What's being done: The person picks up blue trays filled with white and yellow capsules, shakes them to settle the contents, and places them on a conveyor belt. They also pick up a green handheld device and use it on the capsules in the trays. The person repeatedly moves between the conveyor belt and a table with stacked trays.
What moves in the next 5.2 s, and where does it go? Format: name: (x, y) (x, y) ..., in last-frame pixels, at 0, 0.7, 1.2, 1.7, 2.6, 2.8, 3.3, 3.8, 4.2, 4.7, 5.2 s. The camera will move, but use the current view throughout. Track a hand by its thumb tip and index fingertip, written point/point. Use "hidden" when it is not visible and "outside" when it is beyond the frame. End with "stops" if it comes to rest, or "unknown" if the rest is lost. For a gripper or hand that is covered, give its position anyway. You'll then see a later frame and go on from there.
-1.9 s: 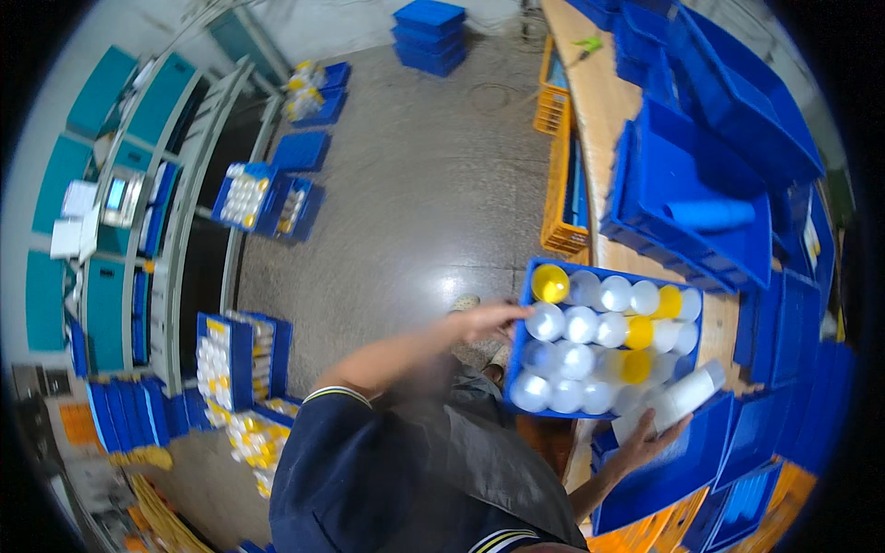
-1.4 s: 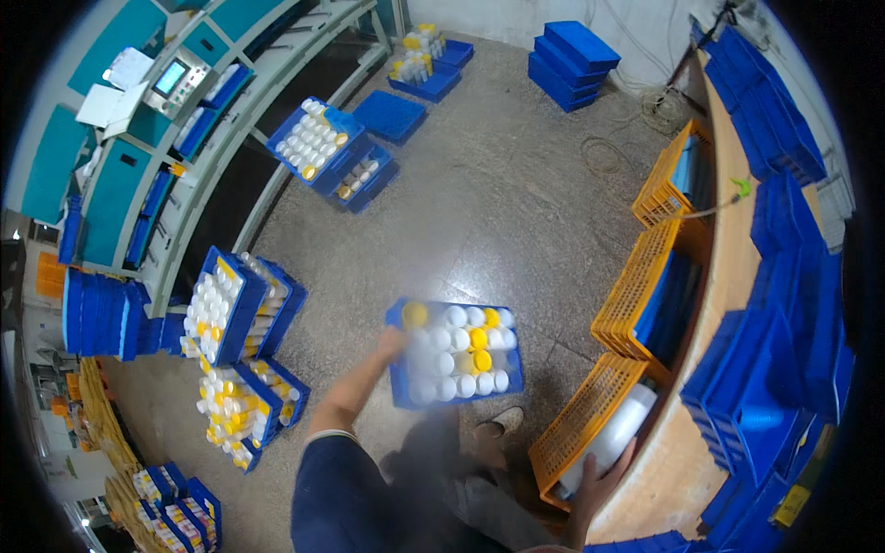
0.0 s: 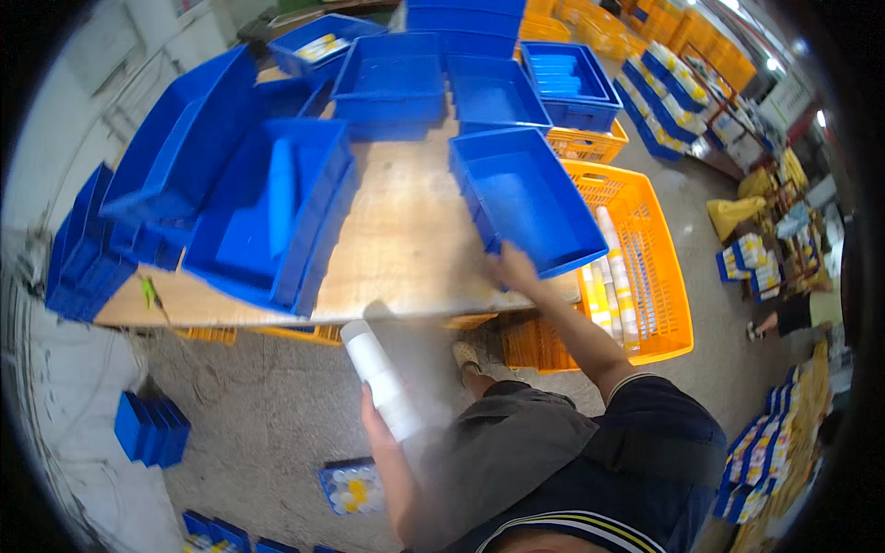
short stack of white cups: (380, 380) (474, 230) (453, 209) (450, 224) hidden hidden hidden hidden hidden hidden hidden
shallow blue tray: (526, 202) (482, 247) stops
long stack of yellow and white cups: hidden hidden hidden hidden (558, 254) (558, 254) (559, 258) (589, 211) (359, 166) (388, 329) (399, 330)
translucent white cup: hidden hidden (478, 187) (491, 175) stops
translucent white cup: hidden hidden hidden hidden (501, 239) (501, 239) (487, 242) (493, 201) (493, 201) (493, 201) hidden
left hand: (362, 387)/(390, 370) (450, 253)/(458, 211) (425, 227)/(436, 198) (425, 230)/(448, 199) (471, 211)/(456, 209) (468, 222)/(448, 223) (468, 255)/(462, 230) (465, 175)/(443, 172) (471, 88)/(479, 105) (423, 228)/(453, 246) (421, 239)/(439, 259)
right hand: (492, 261)/(505, 236) (510, 186)/(479, 186) (486, 181)/(461, 185) (474, 205)/(453, 212) (573, 294)/(577, 295) (557, 317)/(562, 316) (558, 312)/(567, 315) (590, 288)/(592, 280) (526, 218)/(474, 215) (457, 213)/(432, 228) (447, 224)/(426, 238)

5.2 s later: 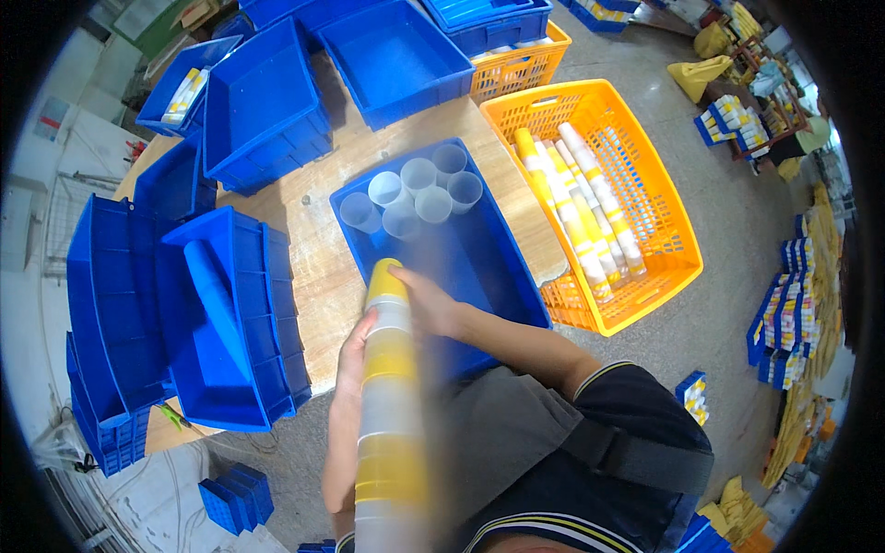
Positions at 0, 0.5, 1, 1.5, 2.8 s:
long stack of yellow and white cups: (390, 408) (419, 408) (394, 411) (391, 409) (403, 449)
yellow cup: (387, 278) (372, 240) stops
left hand: (369, 310)/(398, 311) (404, 299)/(443, 308) (383, 313)/(416, 317) (381, 340)/(417, 341) (380, 386)/(417, 381)
right hand: (391, 264)/(376, 286) (453, 234)/(430, 247) (419, 276)/(403, 290) (426, 285)/(406, 303) (416, 334)/(405, 337)

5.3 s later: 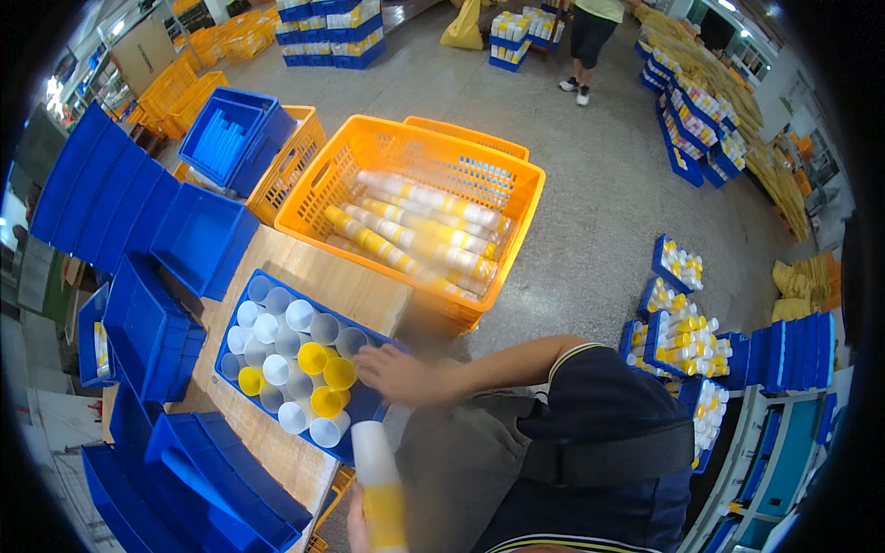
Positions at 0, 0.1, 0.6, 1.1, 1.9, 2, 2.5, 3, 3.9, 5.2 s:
shallow blue tray: (311, 366) (311, 366) (311, 366) (311, 366) (311, 366) (311, 366) (311, 366) (311, 366) (341, 410) (513, 522)
long stack of yellow and white cups: (379, 487) (381, 500) (380, 507) (379, 514) (388, 465) (389, 442) (320, 340) (311, 304) (264, 257) hidden
small paper slip: hidden hidden hidden hidden (429, 530) (411, 486) (343, 237) (363, 238) hidden hidden
left hand: (345, 480)/(391, 475) (344, 479)/(391, 474) (358, 509)/(382, 490) (362, 519)/(375, 501) (375, 465)/(381, 448) (372, 434)/(375, 423) (300, 343)/(310, 332) (310, 290)/(306, 303) (375, 466)/(378, 460) (512, 477)/(522, 465)
right hand: (378, 405)/(350, 392) (377, 439)/(354, 437) (377, 475)/(345, 474) (381, 477)/(340, 484) (309, 400)/(311, 401) (306, 398)/(307, 399) (324, 217)/(325, 232) (377, 230)/(372, 235) (294, 259)/(295, 256) (376, 483)/(370, 476)

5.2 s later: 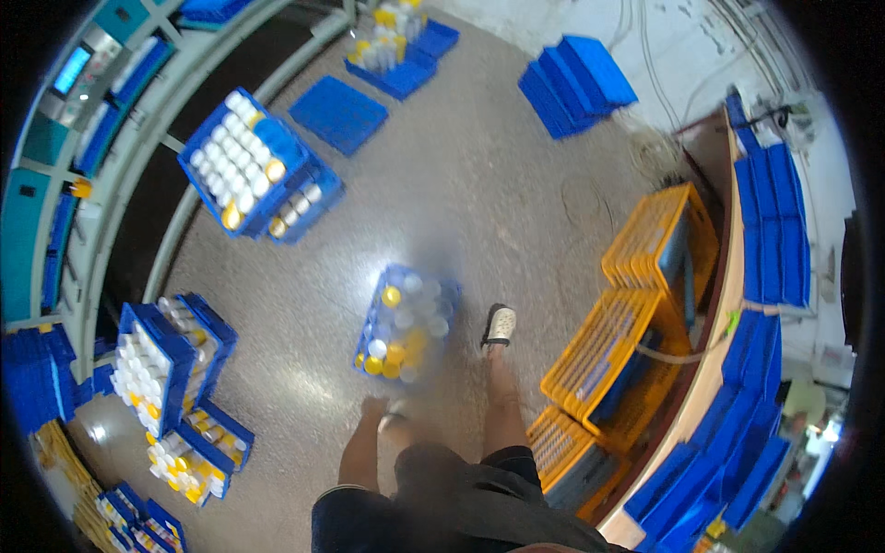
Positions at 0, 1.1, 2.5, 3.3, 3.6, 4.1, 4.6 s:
bunch of blue cups: outside outside outside outside (236, 0) outside (350, 104)
left hand: (393, 399)/(377, 401) (456, 295)/(455, 311) (398, 199)/(395, 207) (227, 11)/(218, 3) (229, 13)/(222, 7) outside (351, 117)/(341, 110)

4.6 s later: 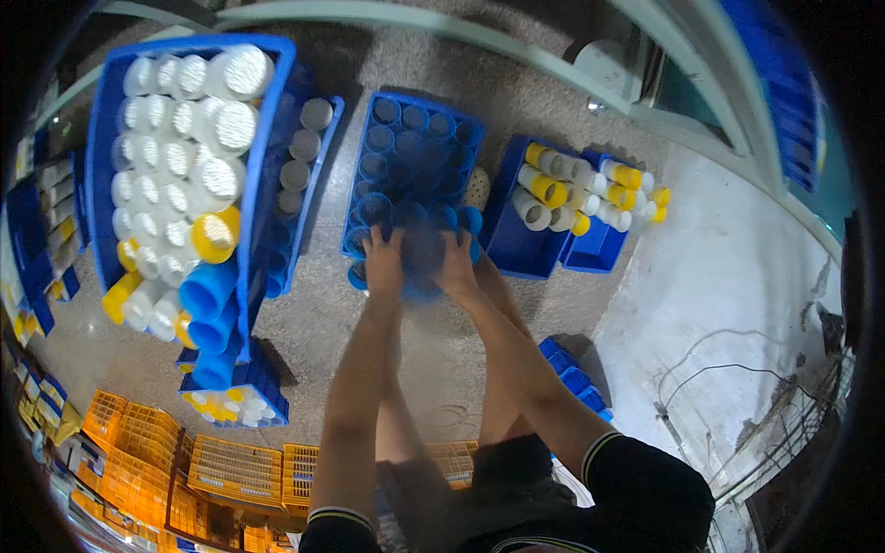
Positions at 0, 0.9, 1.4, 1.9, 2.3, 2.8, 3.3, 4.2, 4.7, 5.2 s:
bunch of blue cups: (415, 249) (401, 232) stops
bunch of blue cups: hidden hidden hidden hidden hidden (472, 216) (420, 146) (429, 160) stops
deep blue bin: hidden hidden hidden hidden hidden hidden hidden hidden (608, 546) outside
left hand: (393, 256)/(402, 228) (543, 53)/(552, 13) unknown
right hand: (434, 272)/(443, 231) (541, 227)/(549, 173) unknown

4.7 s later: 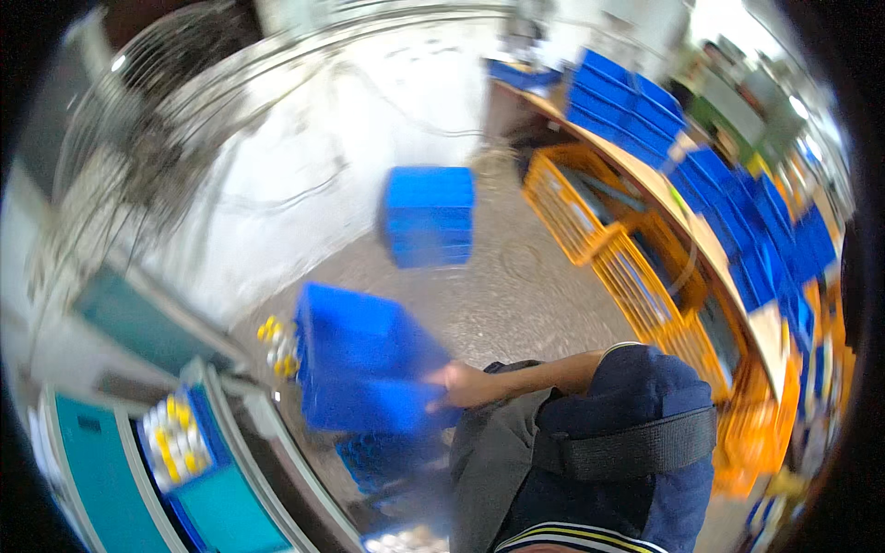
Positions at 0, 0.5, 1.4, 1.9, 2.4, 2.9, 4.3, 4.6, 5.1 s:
deep blue bin: (373, 359) (633, 198) hidden hidden hidden hidden hidden hidden hidden
bunch of white and yellow cups: (161, 449) (161, 449) (161, 449) (161, 449) (161, 449) (161, 449) (172, 451) (154, 454) (175, 394)
left hand: (410, 476)/(408, 474) (403, 397)/(401, 398) (482, 413)/(481, 416) (467, 429)/(469, 431) (449, 434)/(450, 437) (449, 441)/(450, 439) (181, 458)/(170, 461) (157, 463)/(141, 461) (189, 403)/(168, 399)
right hand: (433, 401)/(424, 389) (637, 242)/(639, 238) (681, 114)/(685, 110) (546, 278)/(543, 275) (451, 227)/(451, 227) (339, 304)/(335, 303) (178, 432)/(164, 441) (153, 429)/(139, 438) (186, 356)/(160, 365)

